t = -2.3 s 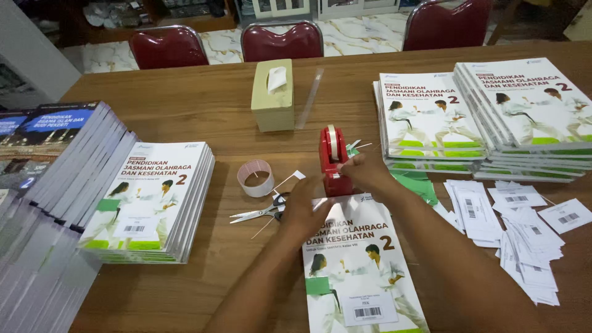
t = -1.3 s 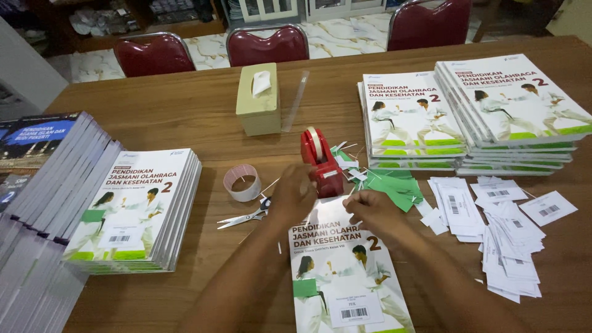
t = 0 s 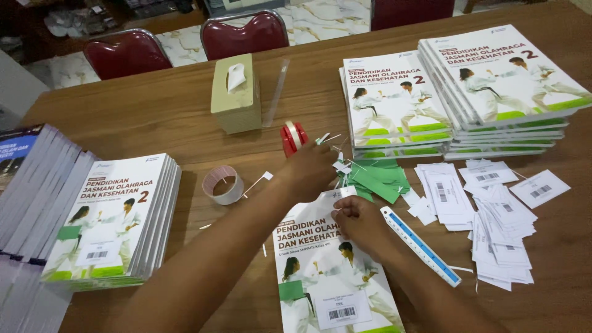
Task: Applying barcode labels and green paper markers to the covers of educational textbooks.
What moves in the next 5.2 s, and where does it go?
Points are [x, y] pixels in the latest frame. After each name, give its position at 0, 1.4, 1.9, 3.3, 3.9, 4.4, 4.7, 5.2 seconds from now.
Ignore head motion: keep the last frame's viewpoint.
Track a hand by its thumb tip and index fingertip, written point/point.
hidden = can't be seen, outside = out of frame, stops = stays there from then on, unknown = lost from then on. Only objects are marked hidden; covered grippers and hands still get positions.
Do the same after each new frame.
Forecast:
strip of clear tape: [336, 187] [334, 292] [335, 291] [342, 290] stops
left hand: [329, 185]/[327, 178] [307, 304]/[310, 298] [309, 299]/[310, 302] [315, 299]/[309, 272] [315, 299]/[310, 275] [317, 299]/[310, 275] [318, 303]/[310, 275] [308, 292]/[306, 278]
right hand: [336, 216]/[333, 209] [361, 292]/[362, 293] [368, 294]/[363, 293] [375, 297]/[372, 292] [374, 298]/[371, 293] [376, 298]/[373, 295] [377, 303]/[372, 295] [381, 291]/[372, 273]

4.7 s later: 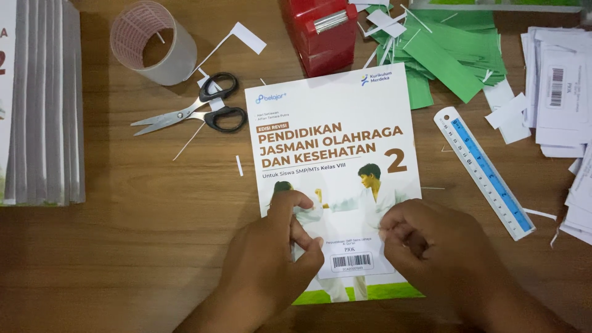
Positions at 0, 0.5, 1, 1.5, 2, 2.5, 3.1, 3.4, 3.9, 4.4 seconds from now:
strip of clear tape: hidden hidden hidden hidden hidden hidden [316, 1] [325, 21] [350, 62] [366, 65]
left hand: [315, 249]/[307, 209] [303, 239]/[302, 219] [339, 310]/[315, 240] [336, 311]/[313, 241] [320, 325]/[295, 240] [286, 147]/[266, 103] [288, 134]/[273, 102] [278, 110]/[268, 81] [313, 6]/[336, 11] [334, 37]/[344, 39]
right hand: [394, 251]/[389, 239] [404, 238]/[396, 213] [322, 315]/[319, 245] [365, 301]/[380, 233] [402, 282]/[405, 221] [353, 70]/[356, 55] [326, 17]/[324, 23] [340, 59]/[334, 49] [357, 115]/[353, 102] [357, 115]/[353, 108]

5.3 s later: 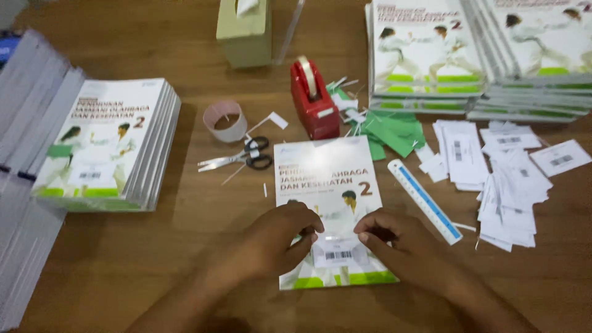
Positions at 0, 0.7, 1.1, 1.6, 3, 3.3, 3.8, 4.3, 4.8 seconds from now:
strip of clear tape: [339, 235] [343, 277] [389, 294] [391, 288] [352, 277] [350, 272] stops
left hand: [309, 241]/[317, 231] [311, 271]/[314, 264] [343, 286]/[367, 265] [359, 291]/[358, 289] [326, 283]/[325, 283] [325, 281]/[328, 280] [328, 275]/[319, 255] [328, 276]/[317, 242] [327, 277]/[319, 242]
right hand: [365, 239]/[361, 240] [385, 293]/[375, 288] [422, 324]/[415, 320] [427, 312]/[411, 286] [380, 283]/[376, 284] [379, 278]/[370, 277] [379, 275]/[370, 253] stops

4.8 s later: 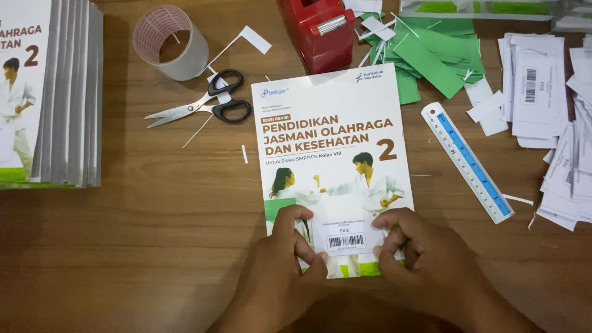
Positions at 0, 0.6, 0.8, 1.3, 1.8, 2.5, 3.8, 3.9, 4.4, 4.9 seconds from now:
white physical education textbook with barcode label: [333, 172] [333, 172] [333, 172] [333, 172] [333, 172] [348, 241] [294, 224] [296, 236] stops
red tape dispenser: [315, 26] [315, 26] [315, 26] [315, 26] [315, 26] [315, 26] [315, 26] [315, 26] [306, 6] [304, 6]
left hand: [320, 262]/[310, 218] [312, 261]/[303, 224] [336, 287]/[325, 252] [347, 307]/[327, 247] [297, 256]/[281, 208] [297, 240]/[297, 185] [242, 232]/[234, 214] [241, 232]/[242, 215] [303, 59]/[285, 35] [313, 73]/[296, 46]
right hand: [384, 260]/[376, 231] [380, 257]/[379, 231] [374, 276]/[379, 254] [338, 309]/[347, 246] [374, 281]/[396, 233] [397, 297]/[421, 264] [372, 197]/[375, 172] [384, 157]/[384, 153] [321, 22]/[324, 24] [328, 11]/[325, 13]

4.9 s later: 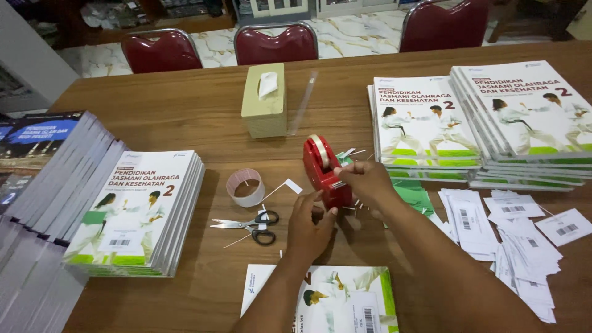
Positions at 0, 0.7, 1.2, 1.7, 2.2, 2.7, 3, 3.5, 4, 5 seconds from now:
strip of clear tape: [332, 169] [354, 195] [355, 206] [362, 252] [370, 298] [371, 294] [370, 293] [371, 290] stops
left hand: [334, 209]/[322, 193] [346, 183]/[356, 185] [356, 196]/[354, 193] [342, 252]/[347, 249] [348, 301]/[355, 300] [351, 295]/[359, 292] [347, 293]/[353, 290] [347, 289]/[354, 290] [351, 292]/[350, 274] [354, 290]/[352, 271]
right hand: [341, 175]/[339, 175] [357, 214]/[356, 206] [359, 214]/[356, 209] [371, 260]/[368, 256] [387, 302]/[381, 298] [394, 297]/[384, 296] [392, 297]/[384, 293] [395, 294]/[385, 294] [395, 294]/[385, 283] [388, 301]/[384, 278]

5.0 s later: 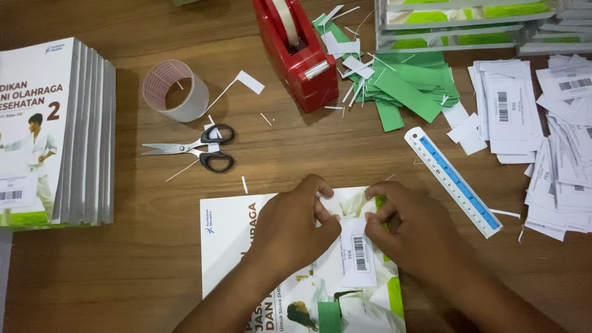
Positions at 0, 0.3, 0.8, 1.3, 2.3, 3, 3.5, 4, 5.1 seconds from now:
strip of clear tape: hidden hidden hidden hidden [294, 53] [327, 87] [339, 153] [354, 237] [363, 293]
left hand: [328, 223]/[327, 200] [316, 222]/[316, 198] [327, 225]/[317, 195] [323, 219]/[314, 189] [316, 196]/[313, 176] [325, 89]/[329, 77] [347, 87]/[344, 89] [327, 250]/[340, 242] [343, 301]/[340, 270]
right hand: [371, 228]/[368, 200] [386, 212]/[386, 186] [360, 217]/[370, 173] [369, 207]/[376, 175] [306, 61]/[311, 73] [327, 99]/[332, 92] [346, 120]/[340, 106] [370, 242]/[361, 239] [386, 303]/[372, 272]

